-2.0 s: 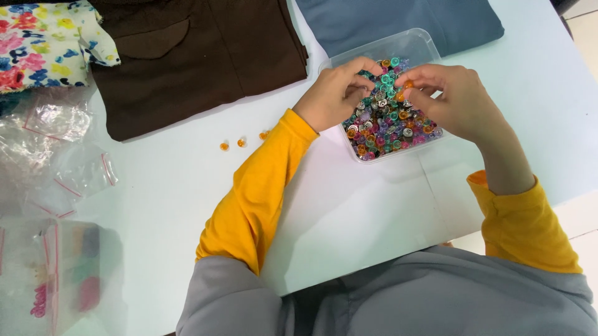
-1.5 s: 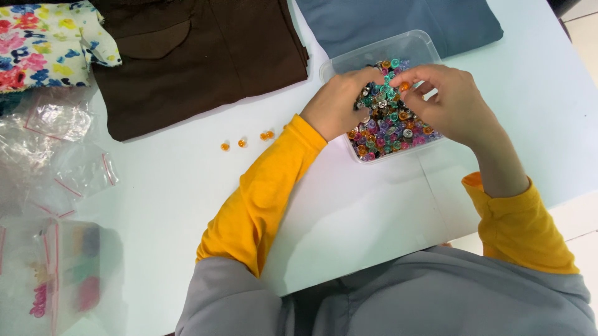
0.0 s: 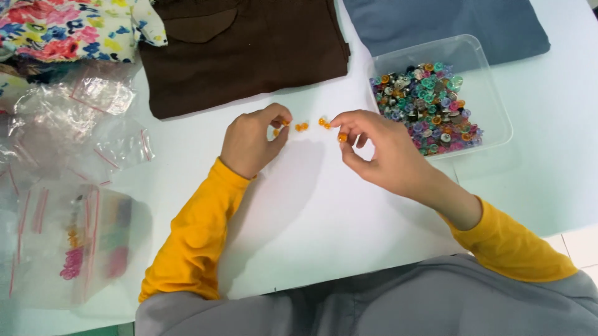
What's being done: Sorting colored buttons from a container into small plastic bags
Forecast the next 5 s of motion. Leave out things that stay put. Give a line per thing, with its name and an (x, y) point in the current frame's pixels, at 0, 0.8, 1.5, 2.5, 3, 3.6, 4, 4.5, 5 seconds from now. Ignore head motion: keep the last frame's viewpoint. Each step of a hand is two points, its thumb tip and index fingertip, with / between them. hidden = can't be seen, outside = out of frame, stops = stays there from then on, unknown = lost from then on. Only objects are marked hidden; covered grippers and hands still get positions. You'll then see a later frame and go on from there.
orange button: (343, 137) (279, 137) stops
left hand: (284, 132)/(287, 122) (262, 148)/(249, 144) (264, 138)/(260, 129) (424, 138)/(424, 125) (401, 133)/(401, 133) (413, 101)/(416, 98) (414, 107)/(422, 87) (402, 133)/(404, 121) (404, 114)/(403, 114)
right hand: (343, 147)/(333, 126) (279, 139)/(281, 129) (277, 135)/(277, 131) (419, 150)/(427, 133) (408, 139)/(410, 109) (452, 98)/(436, 86) (450, 101)/(438, 81) (440, 128)/(439, 111) (439, 115)/(438, 113)

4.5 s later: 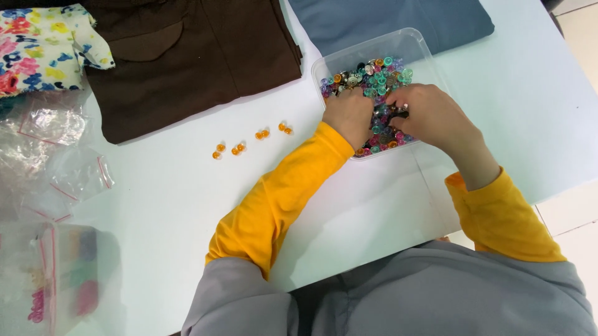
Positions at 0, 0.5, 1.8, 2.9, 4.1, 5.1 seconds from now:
left hand: (362, 130)/(362, 118) (363, 111)/(361, 111) (251, 116)/(257, 104) (185, 167)/(182, 162) (149, 190)/(134, 182) (108, 172)/(98, 183)
right hand: (395, 121)/(392, 105) (392, 110)/(391, 107) (300, 111)/(293, 106) (191, 161)/(186, 155) (127, 191)/(121, 184) (128, 185)/(115, 172)

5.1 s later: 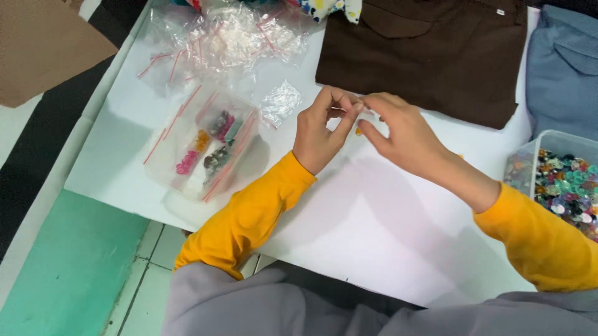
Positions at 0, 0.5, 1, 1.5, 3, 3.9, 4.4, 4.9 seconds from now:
small clear zip bag: (353, 110) (400, 138) (385, 146) (385, 149) (390, 151) (379, 142) (340, 123) (336, 123)
pair of orange buttons: (359, 131) (359, 131) (359, 131) (359, 131) (359, 131) (359, 131) (359, 131) (363, 144)
left hand: (360, 106)/(348, 109) (395, 148)/(396, 131) (381, 153)/(383, 128) (391, 161)/(394, 127) (390, 164)/(395, 125) (377, 145)/(389, 125) (321, 105)/(368, 106) (318, 101)/(363, 103)
right hand: (360, 124)/(357, 107) (417, 139)/(415, 141) (399, 153)/(395, 149) (393, 150)/(386, 154) (402, 150)/(404, 153) (398, 155)/(402, 116) (397, 134)/(393, 116) (375, 149)/(362, 147)

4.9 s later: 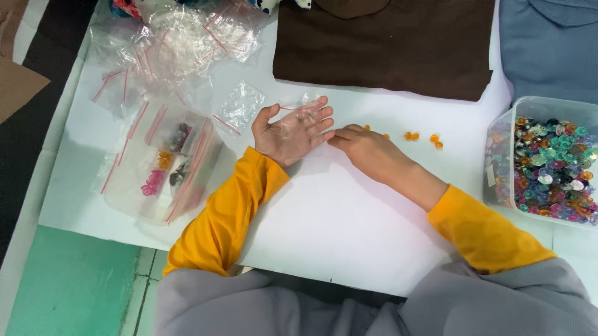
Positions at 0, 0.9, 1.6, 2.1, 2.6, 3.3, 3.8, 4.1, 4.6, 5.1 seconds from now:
small clear zip bag: (299, 125) (357, 145) (341, 127) (352, 151) (349, 134) (349, 131) (355, 150) (353, 137) (348, 126) (360, 156)
pair of orange buttons: (339, 138) (354, 165) (341, 149) (350, 170) hidden hidden hidden hidden hidden hidden
pair of orange buttons: (366, 128) (366, 128) (374, 126) (380, 125) hidden hidden hidden hidden hidden hidden
pair of orange buttons: (386, 137) (386, 137) (386, 137) (386, 137) (386, 137) (400, 117) (375, 133) hidden hidden hidden
pair of orange buttons: (411, 136) (411, 136) (411, 136) (411, 136) (411, 136) (411, 136) hidden hidden hidden (386, 141)
left hand: (274, 105)/(325, 99) (339, 128)/(384, 135) (319, 103)/(364, 112) (340, 130)/(377, 140) (325, 108)/(374, 116) (330, 109)/(375, 116) (346, 130)/(382, 139) (333, 111)/(382, 119) (329, 99)/(372, 105) (359, 141)/(389, 149)
right hand: (346, 146)/(332, 145) (399, 112)/(383, 103) (372, 136)/(366, 136) (385, 133)/(377, 115) (394, 124)/(389, 112) (399, 123)/(394, 111) (388, 133)/(376, 116) (415, 118)/(408, 106) (403, 149)/(398, 144) (383, 146)/(377, 138)

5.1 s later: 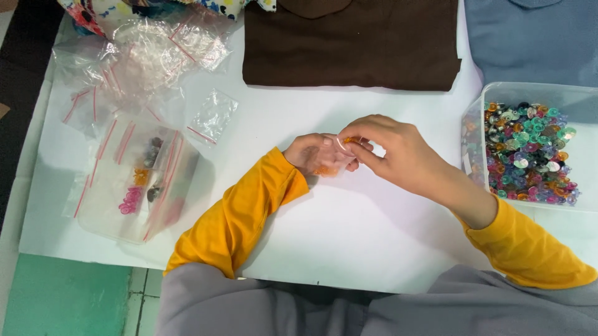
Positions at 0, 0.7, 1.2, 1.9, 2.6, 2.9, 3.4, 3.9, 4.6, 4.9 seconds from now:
small clear zip bag: (333, 156) (320, 130) (326, 136) (340, 159) (333, 133) (362, 106) (361, 109) (354, 114) (343, 127) (338, 128)
left hand: (330, 141)/(360, 147) (299, 104)/(343, 105) (306, 109)/(350, 112) (331, 140)/(365, 151) (307, 115)/(353, 107) (341, 124)/(347, 114) (346, 131)/(349, 121) (353, 137)/(352, 133) (354, 146)/(356, 140) (351, 143)/(352, 137)
right hand: (349, 145)/(342, 138) (403, 142)/(402, 121) (389, 154)/(383, 152) (364, 143)/(353, 135) (337, 159)/(340, 153) (362, 132)/(362, 130) (366, 130)/(364, 123) (361, 140)/(359, 127) stops

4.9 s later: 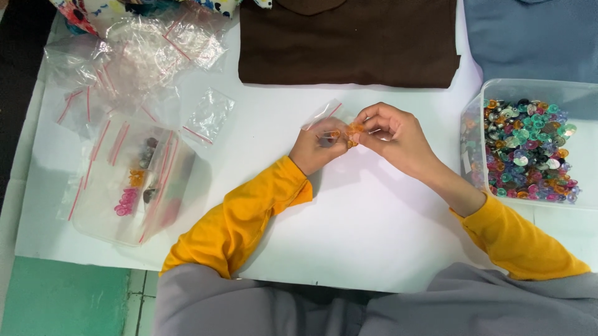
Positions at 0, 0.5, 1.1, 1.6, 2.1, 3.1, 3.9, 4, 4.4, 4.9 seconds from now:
small clear zip bag: (335, 125) (348, 116) (360, 111) (352, 108) (352, 104) (350, 103) (356, 116) (356, 116) (359, 108) (357, 108)
left hand: (348, 140)/(348, 133) (348, 133)/(348, 129) (352, 133)/(346, 129) (350, 131)/(350, 127) (353, 127)/(346, 125) (348, 126)/(345, 129) (346, 121)/(351, 124) (344, 121)/(350, 123) (354, 139)/(348, 108) (351, 142)/(350, 133)
right hand: (357, 139)/(355, 125) (362, 133)/(358, 116) (360, 136)/(355, 115) (361, 133)/(363, 111) (361, 128)/(367, 107) (361, 130)/(360, 105) (364, 119)/(359, 118) (362, 119)/(358, 117) (356, 130)/(352, 124) (354, 131)/(352, 128)

